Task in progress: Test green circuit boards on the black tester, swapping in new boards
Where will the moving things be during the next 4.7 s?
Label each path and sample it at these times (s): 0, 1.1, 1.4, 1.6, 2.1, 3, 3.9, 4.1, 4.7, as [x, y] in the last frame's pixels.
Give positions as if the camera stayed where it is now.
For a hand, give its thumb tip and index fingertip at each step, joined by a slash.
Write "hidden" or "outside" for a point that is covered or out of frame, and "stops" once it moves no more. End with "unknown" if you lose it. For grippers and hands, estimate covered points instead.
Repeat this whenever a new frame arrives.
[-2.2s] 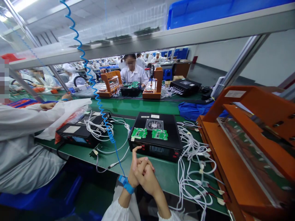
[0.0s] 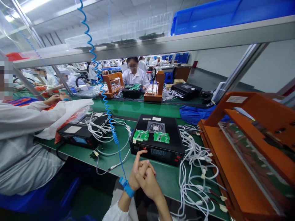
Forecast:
left hand: [150, 160]/[147, 152] [150, 160]/[149, 155] [151, 159]/[150, 156] [151, 159]/[147, 157] [150, 159]/[147, 157] [150, 159]/[148, 155] stops

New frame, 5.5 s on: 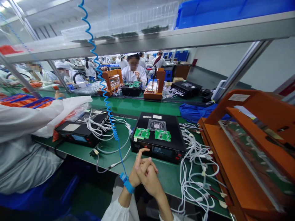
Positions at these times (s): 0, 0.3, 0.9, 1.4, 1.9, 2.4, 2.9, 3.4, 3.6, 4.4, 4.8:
right hand: [134, 167]/[137, 170] [134, 167]/[136, 169] [134, 167]/[134, 167] [136, 166]/[135, 165] [136, 166]/[136, 164] [134, 167]/[135, 169] stops

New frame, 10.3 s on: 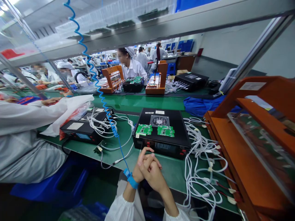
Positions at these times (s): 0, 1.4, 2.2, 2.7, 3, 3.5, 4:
left hand: [154, 153]/[153, 152] [154, 156]/[151, 143] [153, 154]/[149, 146] [153, 155]/[148, 142] [153, 154]/[151, 146] [153, 154]/[147, 144] [152, 153]/[148, 147]
right hand: [136, 164]/[138, 165] [136, 166]/[137, 163] [137, 165]/[140, 171] [136, 166]/[138, 168] [136, 166]/[138, 166] [136, 166]/[138, 169] [136, 165]/[137, 164]

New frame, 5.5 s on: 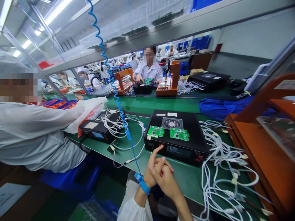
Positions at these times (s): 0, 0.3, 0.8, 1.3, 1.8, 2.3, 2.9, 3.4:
left hand: [165, 157]/[162, 146] [165, 157]/[160, 147] [165, 157]/[159, 146] [165, 157]/[161, 150] [165, 155]/[163, 153] [164, 156]/[160, 151] [164, 156]/[163, 149] [164, 156]/[159, 148]
right hand: [148, 167]/[149, 168] [148, 167]/[151, 173] [147, 168]/[149, 170] [148, 168]/[151, 172] [148, 167]/[152, 170] [148, 167]/[152, 173] [147, 167]/[152, 172] [148, 168]/[153, 174]

